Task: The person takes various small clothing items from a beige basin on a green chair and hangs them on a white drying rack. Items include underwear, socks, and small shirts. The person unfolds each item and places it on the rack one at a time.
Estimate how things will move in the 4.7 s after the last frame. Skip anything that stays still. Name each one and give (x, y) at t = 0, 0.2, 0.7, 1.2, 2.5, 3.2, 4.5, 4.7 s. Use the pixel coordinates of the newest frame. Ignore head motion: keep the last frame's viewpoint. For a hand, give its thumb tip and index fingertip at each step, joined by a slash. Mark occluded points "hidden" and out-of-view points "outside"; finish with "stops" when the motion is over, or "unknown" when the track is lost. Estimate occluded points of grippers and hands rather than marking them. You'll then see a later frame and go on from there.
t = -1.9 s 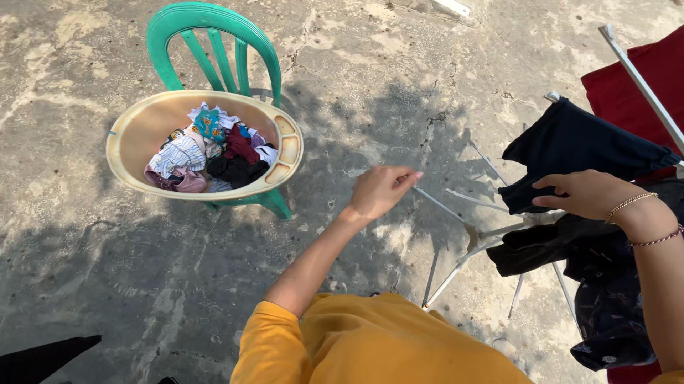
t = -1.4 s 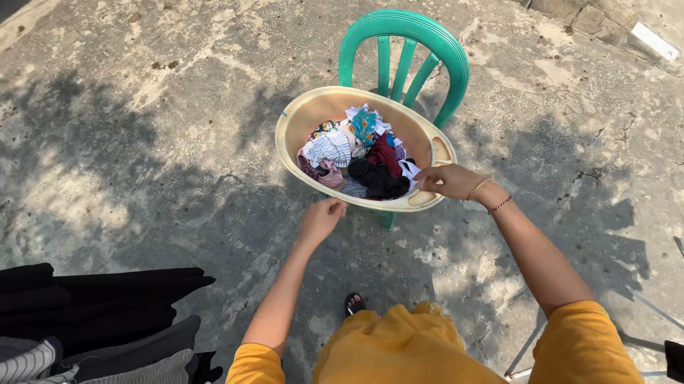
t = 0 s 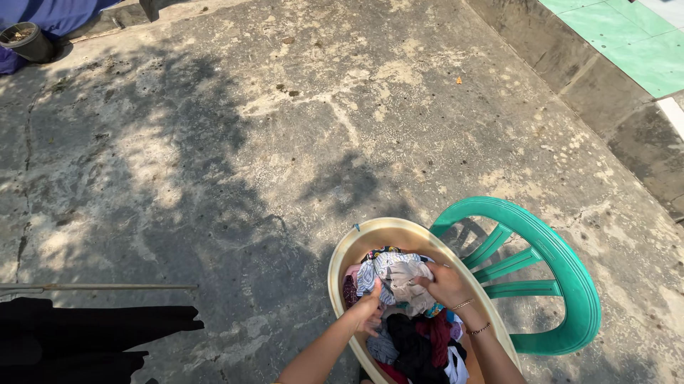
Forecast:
small pale grey-pink pants: (406, 286) (413, 325) outside outside outside outside hidden hidden
left hand: (379, 279)/(382, 305) (380, 271)/(415, 297) (388, 362)/(409, 338) outside outside outside unknown
right hand: (414, 278)/(424, 273) (428, 345)/(424, 327) outside/(494, 382) outside outside outside unknown

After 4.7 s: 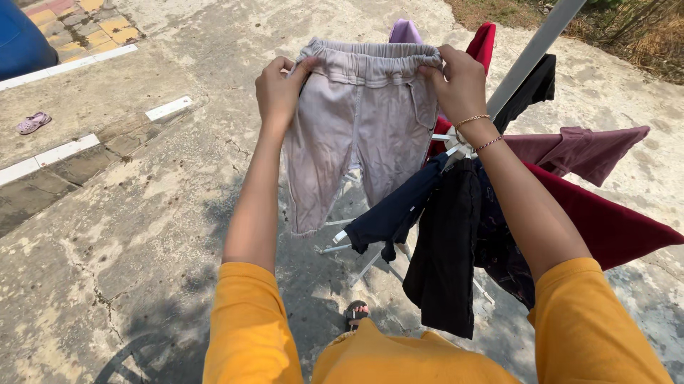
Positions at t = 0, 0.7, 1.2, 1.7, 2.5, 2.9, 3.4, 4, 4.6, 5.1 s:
small pale grey-pink pants: (361, 119) (353, 147) (370, 142) (360, 140) (366, 177) stops
left hand: (312, 69)/(295, 83) (303, 115)/(295, 106) (322, 131)/(315, 131) (312, 183)/(308, 187) outside outside outside outside outside outside
right hand: (422, 75)/(436, 66) (439, 112)/(438, 111) (435, 117)/(437, 117) (425, 139)/(418, 132) outside outside outside outside outside outside

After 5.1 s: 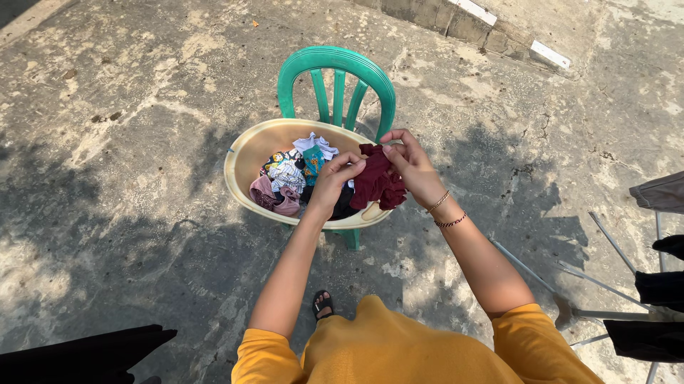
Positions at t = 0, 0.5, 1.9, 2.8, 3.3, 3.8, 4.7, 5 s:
small maroon shirt: (377, 179) (351, 174) (359, 194) (377, 199) (378, 206) (373, 210) (379, 219) (360, 205)
left hand: (359, 162)/(360, 168) (335, 117)/(346, 120) (327, 157)/(332, 153) (345, 205)/(342, 197) (360, 206)/(352, 197) (365, 209)/(368, 197) (371, 202)/(385, 193) (359, 191)/(370, 179)
right hand: (385, 151)/(381, 143) (361, 196)/(357, 192) (411, 173)/(414, 156) (414, 175)/(404, 165) (393, 196)/(385, 181) (400, 192)/(388, 188) (408, 176)/(390, 179) (398, 189)/(396, 188)

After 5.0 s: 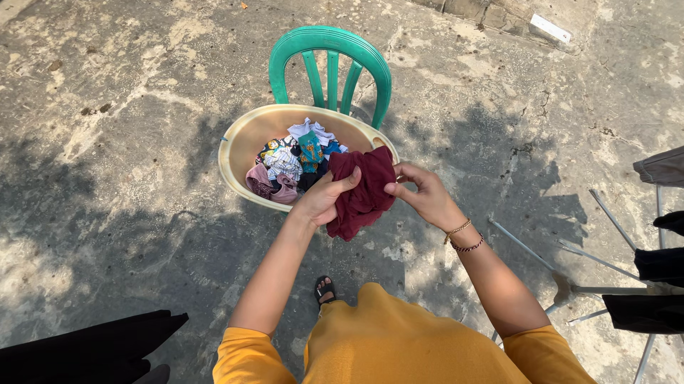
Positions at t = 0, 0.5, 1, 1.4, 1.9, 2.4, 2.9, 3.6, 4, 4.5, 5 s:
small maroon shirt: (361, 190) (382, 179) (341, 189) (326, 191) (296, 188) (296, 183) (308, 183) (306, 146) (332, 178) (404, 159) (448, 197)
left hand: (358, 176)/(369, 163) (327, 186)/(322, 180) (347, 171)/(356, 170) (308, 207)/(319, 181) (280, 200)/(288, 164) (274, 193)/(287, 157) (242, 174)/(252, 154) (295, 168)/(288, 152) (275, 145)/(283, 135) (344, 121)/(342, 117) (367, 163)/(383, 157)
right hand: (399, 173)/(397, 172) (455, 138)/(449, 142) (352, 190)/(356, 176) (365, 162)/(354, 162) (330, 182)/(325, 185) (340, 168)/(317, 170) (402, 139)/(381, 151) (374, 140)/(368, 119) (461, 161)/(450, 147) (524, 174)/(518, 174) (520, 270)/(507, 261)

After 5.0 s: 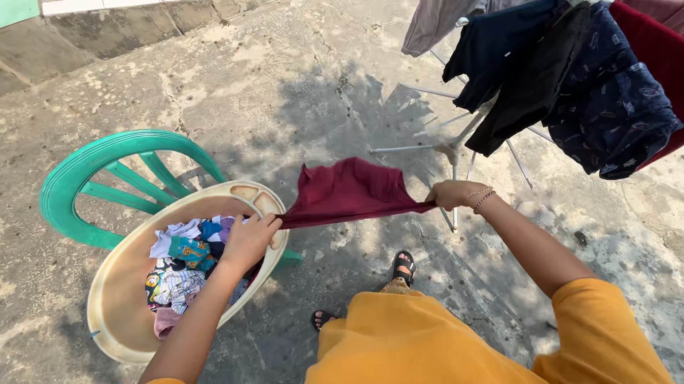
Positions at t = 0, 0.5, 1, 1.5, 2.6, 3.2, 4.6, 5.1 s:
small maroon shirt: (351, 194) (377, 169) (376, 108) (410, 119) (403, 121) (419, 122) (539, 138) (539, 138)
left hand: (269, 234)/(274, 217) (304, 181)/(299, 160) (316, 133)/(314, 130) (374, 162)/(383, 163) (366, 121)/(368, 125) (390, 150)/(390, 153) (401, 164)/(402, 162) (395, 181)/(395, 180)
right hand: (442, 191)/(428, 192) (452, 152)/(437, 144) (431, 104)/(421, 108) (458, 125)/(457, 124) (459, 113)/(451, 114) (458, 97)/(467, 95) (491, 174)/(498, 166) (406, 173)/(406, 161)

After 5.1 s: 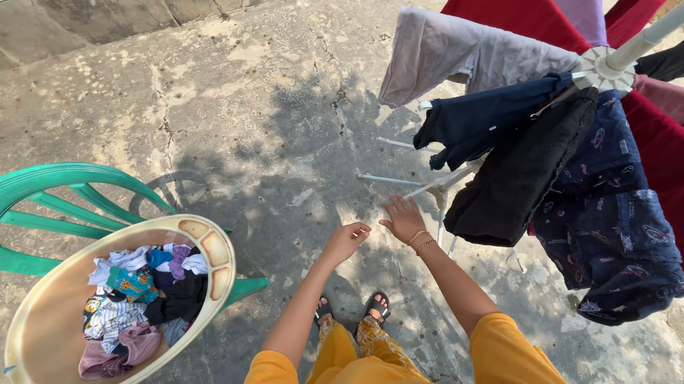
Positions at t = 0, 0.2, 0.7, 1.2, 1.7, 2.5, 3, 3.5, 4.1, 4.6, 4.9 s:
small purple garment: (178, 259) (178, 259) (178, 259) (178, 259) (190, 281) (93, 315) (191, 332) (218, 281) (230, 309) outside (185, 331)
left hand: (365, 234)/(367, 230) (328, 248)/(328, 243) (233, 318)/(231, 315) (179, 333)/(181, 325) (200, 330)/(203, 324) (80, 310)/(68, 302) (176, 305)/(149, 298) (190, 286)/(169, 278) (170, 288)/(213, 266) outside/(196, 363) (205, 353)/(206, 345)
right hand: (382, 223)/(386, 208) (410, 238)/(423, 238) (321, 249)/(328, 246) (211, 288)/(213, 270) (200, 279)/(217, 266) (195, 270)/(192, 273) (217, 271)/(209, 257) (267, 225)/(272, 222) (283, 270)/(262, 264) (311, 357)/(287, 354) (283, 281)/(302, 260)

